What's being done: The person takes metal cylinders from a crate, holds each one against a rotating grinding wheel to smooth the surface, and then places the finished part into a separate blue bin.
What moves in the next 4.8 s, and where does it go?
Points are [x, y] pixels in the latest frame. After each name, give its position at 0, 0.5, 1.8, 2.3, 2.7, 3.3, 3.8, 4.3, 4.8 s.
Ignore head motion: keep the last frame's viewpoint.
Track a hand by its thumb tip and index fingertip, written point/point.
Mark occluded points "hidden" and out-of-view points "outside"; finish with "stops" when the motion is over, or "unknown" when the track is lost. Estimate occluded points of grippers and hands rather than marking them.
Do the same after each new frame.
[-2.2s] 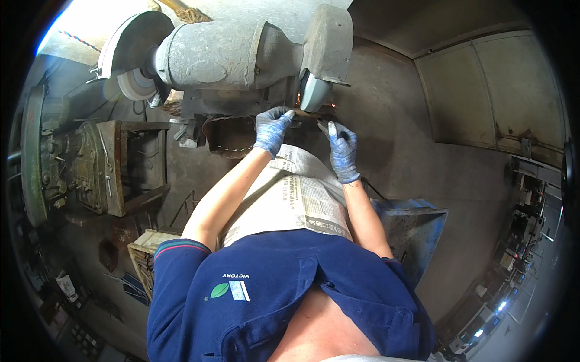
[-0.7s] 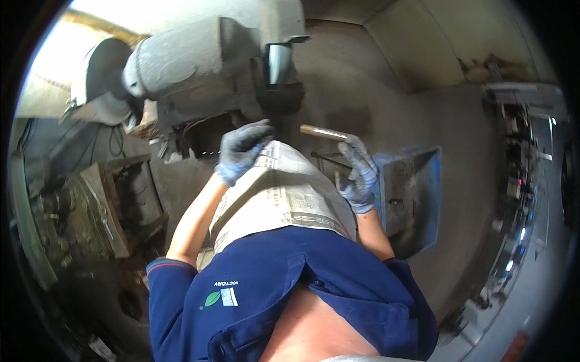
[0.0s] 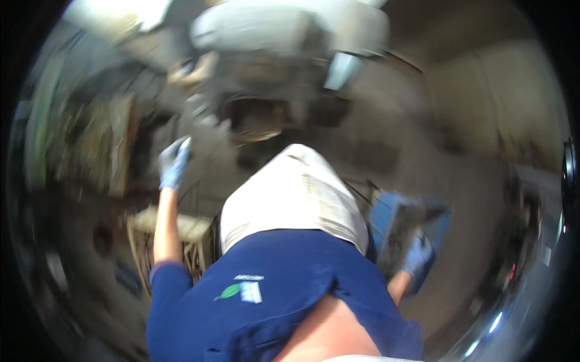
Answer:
dark metal cylinder with holes: hidden hidden hidden [262, 186] [362, 149] [386, 138] [390, 128] [390, 107] [386, 100]
left hand: [187, 143]/[188, 139] [132, 264]/[127, 257] [132, 261]/[131, 262] [269, 204]/[270, 157] [323, 156]/[333, 146] [364, 133]/[364, 126] [363, 125]/[364, 120] [366, 107]/[365, 101] [370, 98]/[372, 96]
right hand: [418, 232]/[418, 232] [446, 165]/[443, 153] [433, 167]/[431, 158] [290, 229]/[274, 199] [375, 180]/[359, 160] [391, 165]/[398, 150] [416, 155]/[407, 143] [412, 130]/[409, 120] [413, 119]/[406, 111]

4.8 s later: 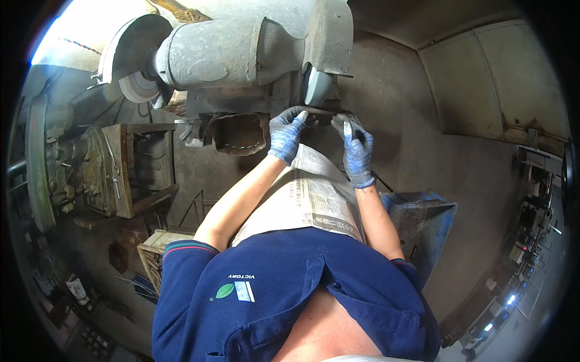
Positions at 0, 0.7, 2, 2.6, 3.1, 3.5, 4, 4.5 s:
dark metal cylinder with holes: [319, 112] [297, 107] [302, 138] [308, 133] [312, 127] [315, 113] [300, 107] [318, 108]
left hand: [306, 113]/[308, 110] [281, 109]/[283, 107] [278, 134]/[283, 133] [285, 130]/[287, 130] [290, 128]/[292, 125] [300, 112]/[302, 112] [286, 107]/[288, 106] [300, 105]/[302, 107]
right hand: [345, 124]/[339, 117] [321, 119]/[313, 115] [315, 173]/[322, 148] [326, 162]/[325, 145] [331, 149]/[327, 138] [336, 126]/[333, 120] [322, 121]/[317, 116] [339, 120]/[330, 118]

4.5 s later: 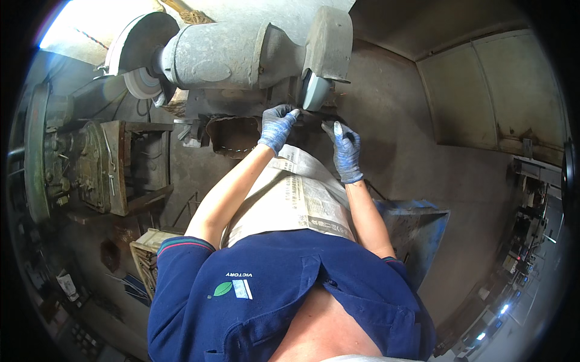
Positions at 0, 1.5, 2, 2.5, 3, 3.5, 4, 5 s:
dark metal cylinder with holes: [316, 114] [397, 219] hidden hidden hidden hidden hidden hidden
gray-brown metal cylinder with holes: hidden hidden hidden hidden hidden [141, 277] [230, 185] [316, 133]
left hand: [298, 111]/[300, 112] [265, 168]/[266, 161] [149, 228]/[148, 226] [146, 252]/[145, 255] [156, 247]/[153, 246] [144, 268]/[144, 268] [208, 183]/[213, 182] [298, 132]/[301, 131]
right hand: [336, 126]/[327, 124] [388, 240]/[398, 227] [447, 222]/[451, 217] [396, 166]/[393, 156] [388, 170]/[386, 159] [365, 181]/[362, 171] [252, 221]/[251, 192] [336, 153]/[332, 144]

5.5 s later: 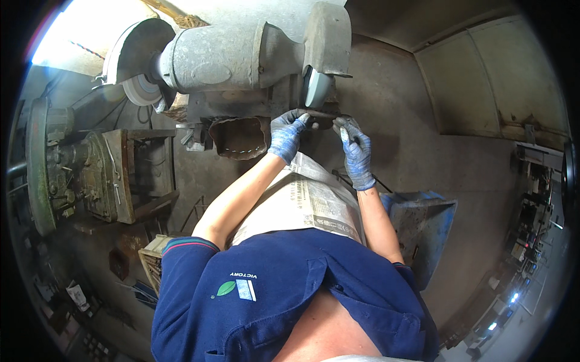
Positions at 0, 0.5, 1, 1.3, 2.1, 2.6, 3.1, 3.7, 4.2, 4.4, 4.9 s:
gray-brown metal cylinder with holes: [320, 115] [304, 109] [301, 110] [315, 111] [296, 128] [306, 140] [314, 128] [319, 112] [298, 108] [309, 110] [299, 107]
left hand: [307, 115]/[308, 114] [293, 110]/[295, 110] [289, 110]/[291, 110] [301, 109]/[302, 109] [277, 128]/[279, 124] [282, 126]/[285, 132] [294, 128]/[296, 125] [304, 109]/[306, 110] [284, 110]/[286, 110] [295, 109]/[297, 110] [285, 106]/[287, 108]
right hand: [340, 129]/[337, 121] [326, 125]/[321, 118] [324, 122]/[318, 117] unknown

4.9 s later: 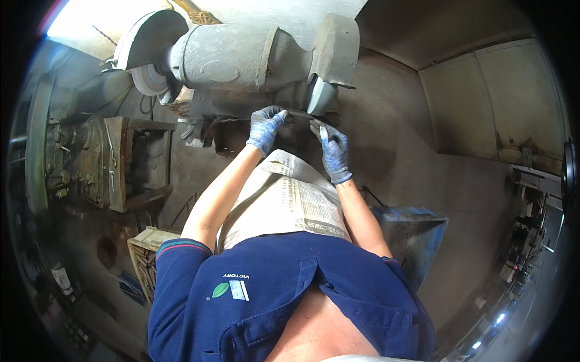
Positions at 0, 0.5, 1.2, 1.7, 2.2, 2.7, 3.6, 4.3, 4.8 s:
gray-brown metal cylinder with holes: [300, 114] [308, 153] [401, 240] hidden hidden hidden hidden hidden hidden
rusty metal cylinder with holes: hidden hidden hidden hidden hidden [145, 240] [271, 197] [271, 151] [281, 161]
left hand: [287, 112]/[288, 114] [288, 155]/[289, 146] [246, 168]/[244, 162] [140, 251]/[140, 249] [153, 257]/[151, 251] [146, 246]/[141, 240] [264, 184]/[274, 164] [272, 172]/[268, 147] [269, 170]/[277, 158]
right hand: [321, 128]/[315, 123] [318, 181]/[324, 164] [397, 258]/[402, 251] [430, 196]/[433, 187] [379, 163]/[378, 154] [344, 191]/[337, 182] [300, 182]/[275, 191] [279, 176]/[270, 162] [297, 168]/[293, 165]

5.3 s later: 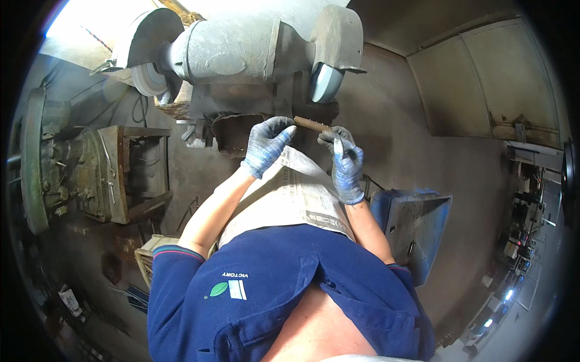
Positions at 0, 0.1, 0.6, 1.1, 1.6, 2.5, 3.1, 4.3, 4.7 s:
rusty metal cylinder with holes: [313, 125] [314, 121] [319, 119] [324, 111] [310, 107] [307, 106] [309, 127] [319, 114] [317, 108]
left hand: [293, 129]/[294, 123] [294, 125]/[295, 119] [300, 122]/[301, 117] [309, 112]/[311, 109] [296, 108]/[297, 106] [295, 105]/[297, 105] [288, 129]/[289, 124] [302, 115]/[302, 112] [304, 107]/[305, 106]
right hand: [336, 139]/[326, 135] [336, 135]/[328, 131] [344, 129]/[334, 126] [343, 125]/[340, 118] [329, 119]/[324, 116] [332, 115]/[323, 117] [328, 148]/[326, 134] [337, 132]/[334, 122] [338, 123]/[334, 117]

